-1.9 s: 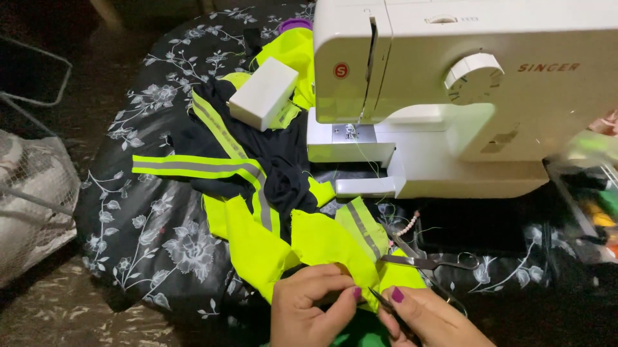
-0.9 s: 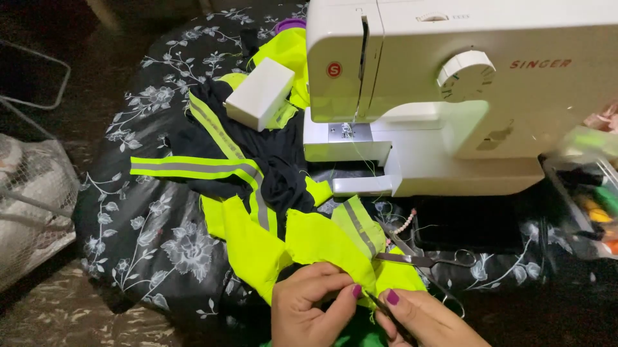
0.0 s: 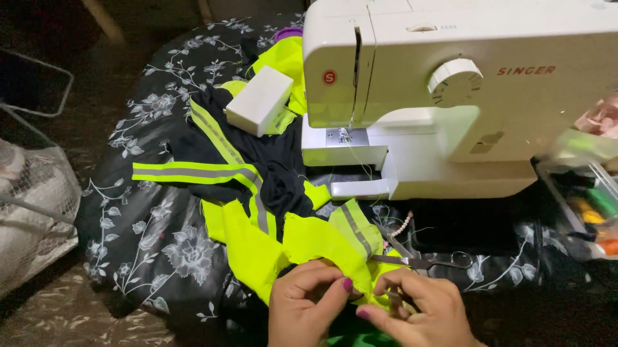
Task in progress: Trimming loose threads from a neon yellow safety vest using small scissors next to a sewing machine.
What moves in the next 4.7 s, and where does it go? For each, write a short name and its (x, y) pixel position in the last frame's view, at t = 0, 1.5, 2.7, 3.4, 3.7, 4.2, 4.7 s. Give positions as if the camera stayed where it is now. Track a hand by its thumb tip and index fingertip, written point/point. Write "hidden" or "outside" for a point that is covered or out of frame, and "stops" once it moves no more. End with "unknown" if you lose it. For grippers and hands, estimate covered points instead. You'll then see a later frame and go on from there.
small metal thread snips: (406, 301) (395, 278) (388, 272) (415, 309) (388, 311) stops
left hand: (349, 280)/(352, 282) (364, 289)/(365, 305) (355, 301)/(344, 316) (364, 300)/(368, 302) (367, 300)/(365, 306) (366, 297)/(363, 307) (366, 298)/(361, 311)
right hand: (360, 311)/(378, 293) (363, 283)/(365, 291) (361, 282)/(365, 296) (406, 281)/(390, 318) (400, 312)/(391, 340) (400, 309)/(391, 332) (403, 311)/(391, 325)

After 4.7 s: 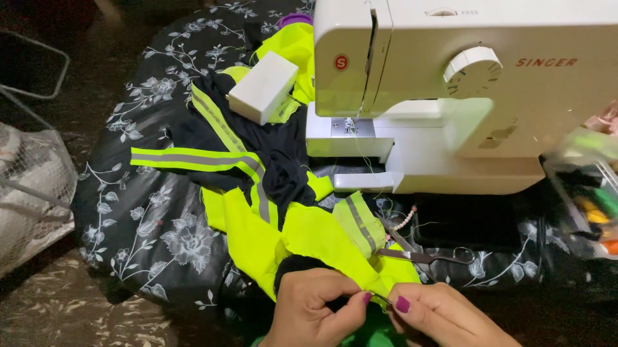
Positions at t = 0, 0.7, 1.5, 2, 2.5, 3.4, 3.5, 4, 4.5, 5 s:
small metal thread snips: (386, 303) (385, 300) (393, 266) (395, 262) (402, 279) (404, 283) (403, 285) (396, 279) (392, 283) (394, 275)
left hand: (368, 292)/(363, 305) (371, 292)/(364, 307) (368, 293)/(360, 304) (362, 291)/(362, 302) (360, 287)/(365, 295) (365, 299)/(360, 307) (364, 297)/(359, 305) (361, 298)/(363, 297) (352, 293)/(357, 296) (358, 299)/(354, 305)
right hand: (404, 306)/(391, 320) (399, 303)/(385, 309) (367, 280)/(367, 276) (370, 271)/(371, 284) (376, 288)/(377, 298) (375, 292)/(372, 272) (370, 296)/(366, 279) (369, 286)/(375, 293) (369, 291)/(373, 296) (370, 285)/(372, 296)

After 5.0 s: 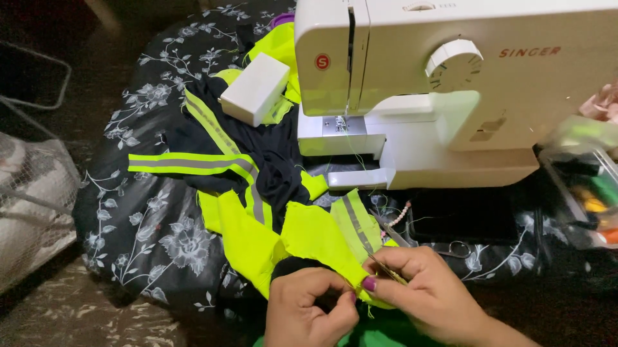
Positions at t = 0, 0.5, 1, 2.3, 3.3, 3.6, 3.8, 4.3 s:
small metal thread snips: (388, 271) (395, 260) (412, 281) (402, 261) (387, 291) (385, 289) (386, 289) (391, 291)
neon yellow and black safety vest: (307, 236) (306, 234) (302, 228) (297, 221) stops
left hand: (353, 296)/(349, 302) (360, 286)/(362, 291) (368, 286)/(379, 285) (363, 270)/(365, 260) (363, 263)/(365, 274) (361, 263)/(365, 272) (362, 263)/(364, 274) (364, 262)/(368, 271)
right hand: (364, 281)/(367, 293) (371, 275)/(364, 269) (384, 309)/(393, 285) (378, 276)/(373, 286) (387, 289)/(381, 331) (384, 287)/(379, 330) (385, 285)/(380, 328) (401, 268)/(379, 301)

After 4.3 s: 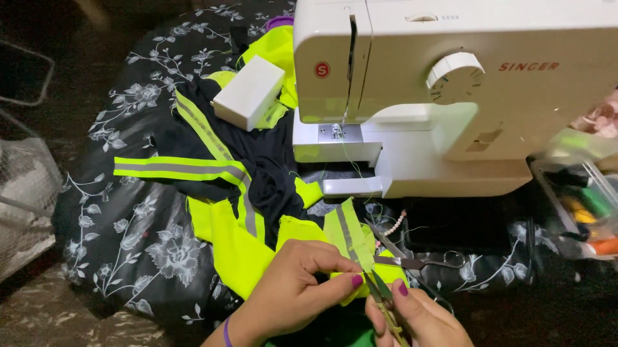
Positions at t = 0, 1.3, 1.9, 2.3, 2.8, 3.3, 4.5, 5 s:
small metal thread snips: (385, 304) (386, 304) (385, 305) (385, 305) (389, 303) (390, 297) (422, 238) (410, 231)
left hand: (359, 276)/(363, 285) (358, 272)/(364, 278) (357, 271)/(363, 279) (356, 272)/(362, 280) (354, 272)/(360, 279) (356, 276)/(366, 270) (336, 258)/(336, 272) (344, 269)/(355, 268)
right hand: (395, 279)/(372, 313) (391, 281)/(387, 322) (391, 280)/(388, 329) (390, 279)/(389, 329) (397, 278)/(391, 327) (396, 274)/(389, 315) (385, 264)/(414, 259) (381, 263)/(405, 251)

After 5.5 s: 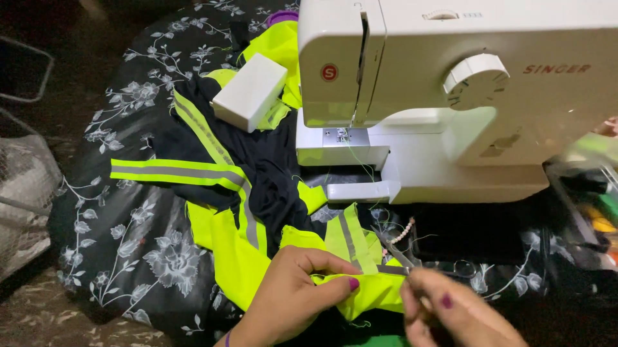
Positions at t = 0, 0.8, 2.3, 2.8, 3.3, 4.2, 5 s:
small metal thread snips: (417, 284) (384, 307) stops
right hand: (432, 295)/(402, 316) (387, 286)/(367, 305) (389, 289)/(377, 319) (384, 291)/(369, 315) (388, 289)/(369, 295) (384, 285)/(369, 288) (392, 286)/(374, 283)

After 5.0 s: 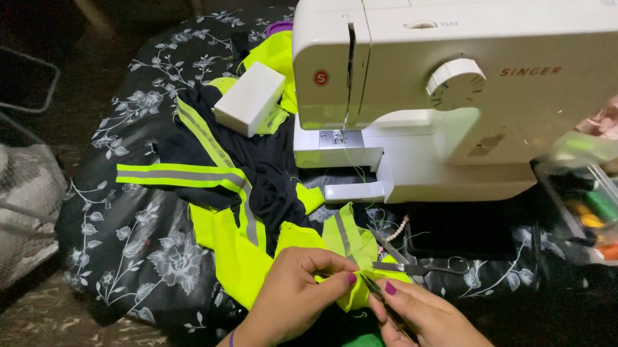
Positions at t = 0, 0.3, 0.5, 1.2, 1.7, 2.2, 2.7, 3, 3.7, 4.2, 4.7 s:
small metal thread snips: (383, 302) (383, 302) (382, 301) (406, 272) (402, 271) (409, 268) (389, 296) (387, 293) (383, 305) (390, 297) (380, 319)
left hand: (349, 275)/(359, 277) (349, 278)/(360, 275) (349, 278)/(360, 276) (344, 275)/(352, 280) (343, 280)/(353, 255) (350, 278)/(362, 277) (349, 276)/(363, 265) (349, 277)/(362, 266) (350, 279)/(361, 268) (344, 279)/(359, 266) (351, 283)/(363, 268)
right hand: (388, 282)/(371, 280) (386, 285)/(369, 282) (383, 283)/(368, 281) (378, 283)/(379, 285) (376, 282)/(381, 298) (384, 276)/(380, 284) (371, 293)/(368, 283) (371, 292)/(370, 283) (364, 292)/(359, 282) (375, 285)/(373, 274) (365, 299)/(360, 284)

